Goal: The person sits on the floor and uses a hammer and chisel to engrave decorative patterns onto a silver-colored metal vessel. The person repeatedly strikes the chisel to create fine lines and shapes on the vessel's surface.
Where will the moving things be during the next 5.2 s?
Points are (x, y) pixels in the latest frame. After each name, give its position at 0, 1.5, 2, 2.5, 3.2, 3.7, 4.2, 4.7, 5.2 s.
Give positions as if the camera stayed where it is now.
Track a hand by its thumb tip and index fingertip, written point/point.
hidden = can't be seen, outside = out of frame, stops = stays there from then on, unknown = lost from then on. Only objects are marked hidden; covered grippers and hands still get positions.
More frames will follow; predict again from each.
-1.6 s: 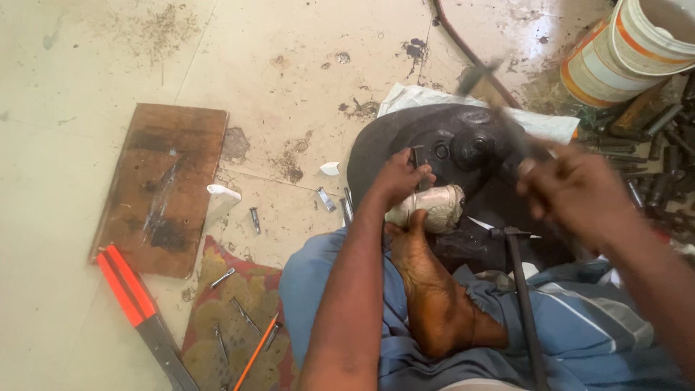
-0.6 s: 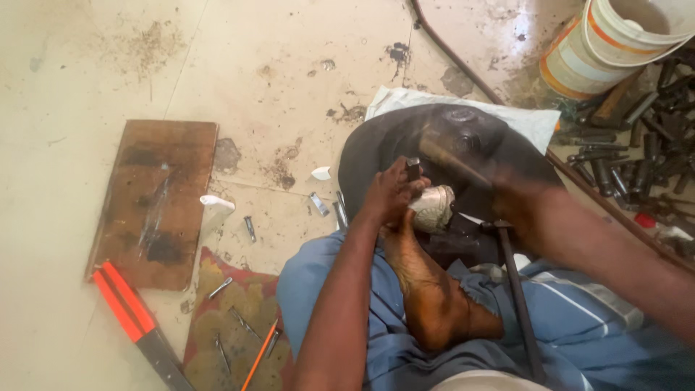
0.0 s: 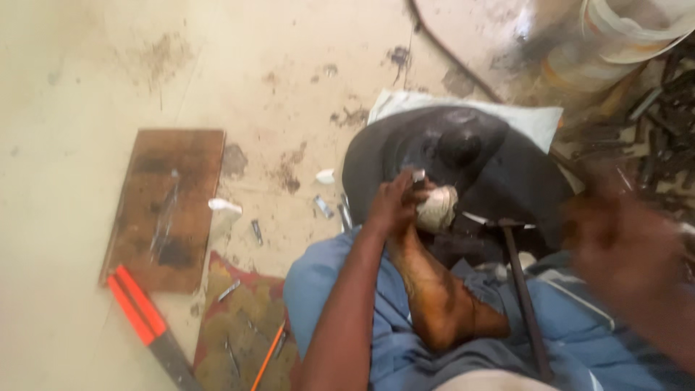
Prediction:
wooden-handled hammer: (586, 174) (632, 150) (543, 198) (525, 228) (566, 231) (566, 231) (566, 231) (559, 225) (553, 219)
steel chisel: (418, 180) (446, 179) (449, 188) (448, 193) (363, 192) (369, 188) (357, 193) (329, 194) (392, 156)
engraved silver vessel: (434, 209) (434, 209) (434, 209) (434, 209) (434, 209) (428, 199) stops
left hand: (417, 200)/(421, 174) (452, 189)/(448, 174) (451, 191)/(452, 175) (444, 205)/(451, 184) (373, 189)/(376, 189) (376, 184)/(378, 187) (363, 189)/(363, 187) (339, 191)/(339, 188) (401, 158)/(397, 155)
right hand: (562, 207)/(584, 151) (601, 221)/(617, 171) (564, 260)/(568, 212) (551, 275)/(551, 231) (468, 225)/(480, 197) (440, 214)/(454, 179) (430, 200)/(433, 176) (502, 201)/(512, 173) (543, 225)/(541, 215)

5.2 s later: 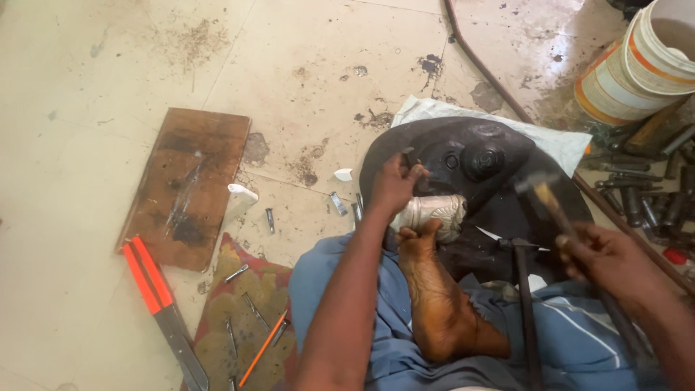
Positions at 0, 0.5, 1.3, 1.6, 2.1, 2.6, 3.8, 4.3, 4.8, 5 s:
wooden-handled hammer: (576, 244) (599, 61) (530, 190) (521, 199) (573, 215) (512, 240) hidden hidden hidden hidden
steel chisel: (412, 163) (425, 171) (435, 183) (433, 191) (439, 193) (436, 200) hidden hidden hidden hidden
left hand: (420, 165)/(416, 162) (431, 174)/(429, 173) (438, 191)/(435, 182) (445, 210)/(434, 182) (433, 210)/(438, 188) (440, 216)/(444, 192) unknown
right hand: (562, 247)/(561, 236) (536, 145)/(537, 145) (543, 207)/(547, 189) (553, 240)/(542, 208) (570, 249)/(583, 207) (526, 283)/(529, 242) outside outside unknown

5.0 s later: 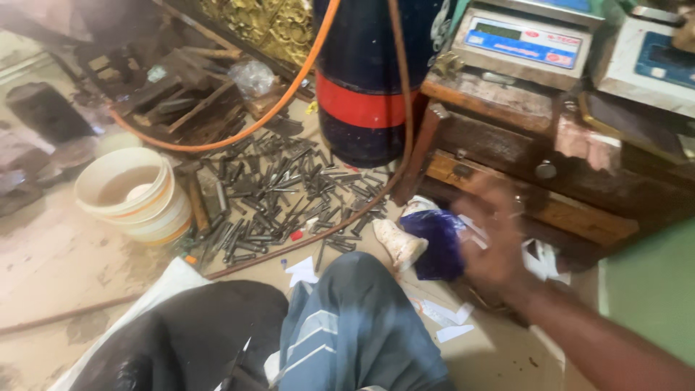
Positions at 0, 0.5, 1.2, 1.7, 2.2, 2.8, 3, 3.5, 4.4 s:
left hand: (244, 353)/(245, 353) outside outside outside outside outside outside outside outside
right hand: (468, 233)/(460, 205) (367, 378)/(349, 360) outside/(361, 374) outside outside outside outside outside outside

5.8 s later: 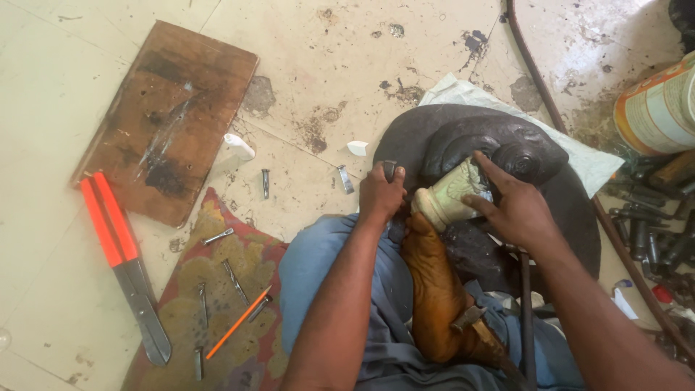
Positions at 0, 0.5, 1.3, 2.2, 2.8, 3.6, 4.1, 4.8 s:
wooden-handled hammer: (495, 349) (495, 349) (495, 344) (623, 172) (592, 151) (633, 169) (625, 184) (594, 222)
steel chisel: (389, 172) (362, 175) (348, 180) (439, 159) (437, 161) (450, 161) (449, 164) (448, 179)
left hand: (402, 168)/(396, 171) (375, 172)/(363, 172) (362, 191)/(354, 177) (437, 171)/(435, 149) (435, 175)/(430, 149) (447, 180)/(443, 159) (449, 182)/(446, 161) (451, 188)/(453, 170)
right hand: (464, 201)/(482, 152) (532, 283)/(541, 258) (480, 352)/(484, 319) (564, 195)/(573, 145) (548, 173)/(546, 138) (558, 196)/(562, 150) (550, 218)/(558, 172) (532, 247)/(550, 203)

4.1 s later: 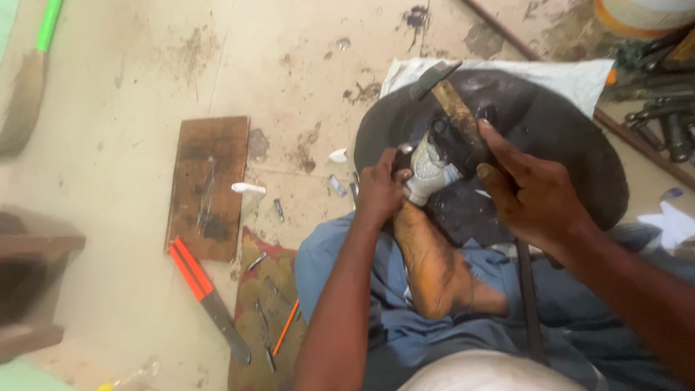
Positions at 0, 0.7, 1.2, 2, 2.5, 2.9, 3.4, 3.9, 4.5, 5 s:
wooden-handled hammer: (478, 139) (470, 182) (464, 204) (472, 215) (508, 210) (474, 161) (429, 126) (426, 127) (451, 137) (485, 151)
steel chisel: (402, 159) (402, 174) (402, 184) (413, 182) (370, 185) (341, 188) (378, 179) (368, 180) (402, 159) (410, 166)
left hand: (408, 175)/(398, 157) (408, 180)/(402, 164) (405, 191)/(403, 173) (408, 196)/(407, 173) (408, 196)/(407, 175) (354, 182)/(351, 181) (386, 184)/(382, 180) (380, 182)/(376, 176) (405, 173)/(397, 154) (416, 179)/(412, 156)
right hand: (478, 184)/(473, 137) (482, 216)/(478, 169) (481, 232)/(473, 188) (479, 248)/(487, 209) (495, 233)/(514, 198) (458, 167)/(479, 145) (422, 150)/(440, 125) (419, 150)/(438, 123) (443, 163)/(459, 142) (486, 177)/(491, 133)

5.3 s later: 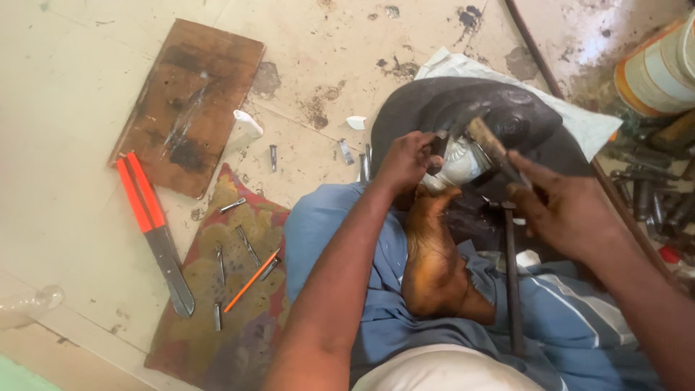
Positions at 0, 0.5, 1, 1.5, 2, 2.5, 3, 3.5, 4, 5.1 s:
wooden-handled hammer: (513, 174) (561, 140) (559, 151) (533, 172) (517, 190) (519, 199) (554, 210) (551, 193) (561, 177) hidden
steel chisel: (438, 148) (443, 147) (446, 147) (447, 152) (451, 155) (453, 161) (427, 133) (445, 150) (458, 157) hidden
engraved silver vessel: (458, 164) (458, 164) (458, 164) (458, 164) (458, 164) (458, 164) (458, 164) (458, 164) (458, 164) (443, 160)
left hand: (443, 162)/(437, 142) (440, 160)/(441, 140) (449, 159)/(448, 138) (458, 162)/(453, 142) (460, 165)/(454, 143) (459, 169)/(458, 146) (438, 153)/(434, 131) (447, 159)/(446, 140) (461, 164)/(461, 144) (363, 167)/(360, 165)
right hand: (518, 198)/(520, 154) (546, 177)/(557, 134) (539, 188)/(551, 148) (537, 204)/(547, 167) (521, 224)/(526, 189) (517, 237)/(531, 194) (545, 237)/(564, 202) (548, 221)/(561, 185) (550, 206)/(566, 173) (432, 143)/(465, 111)

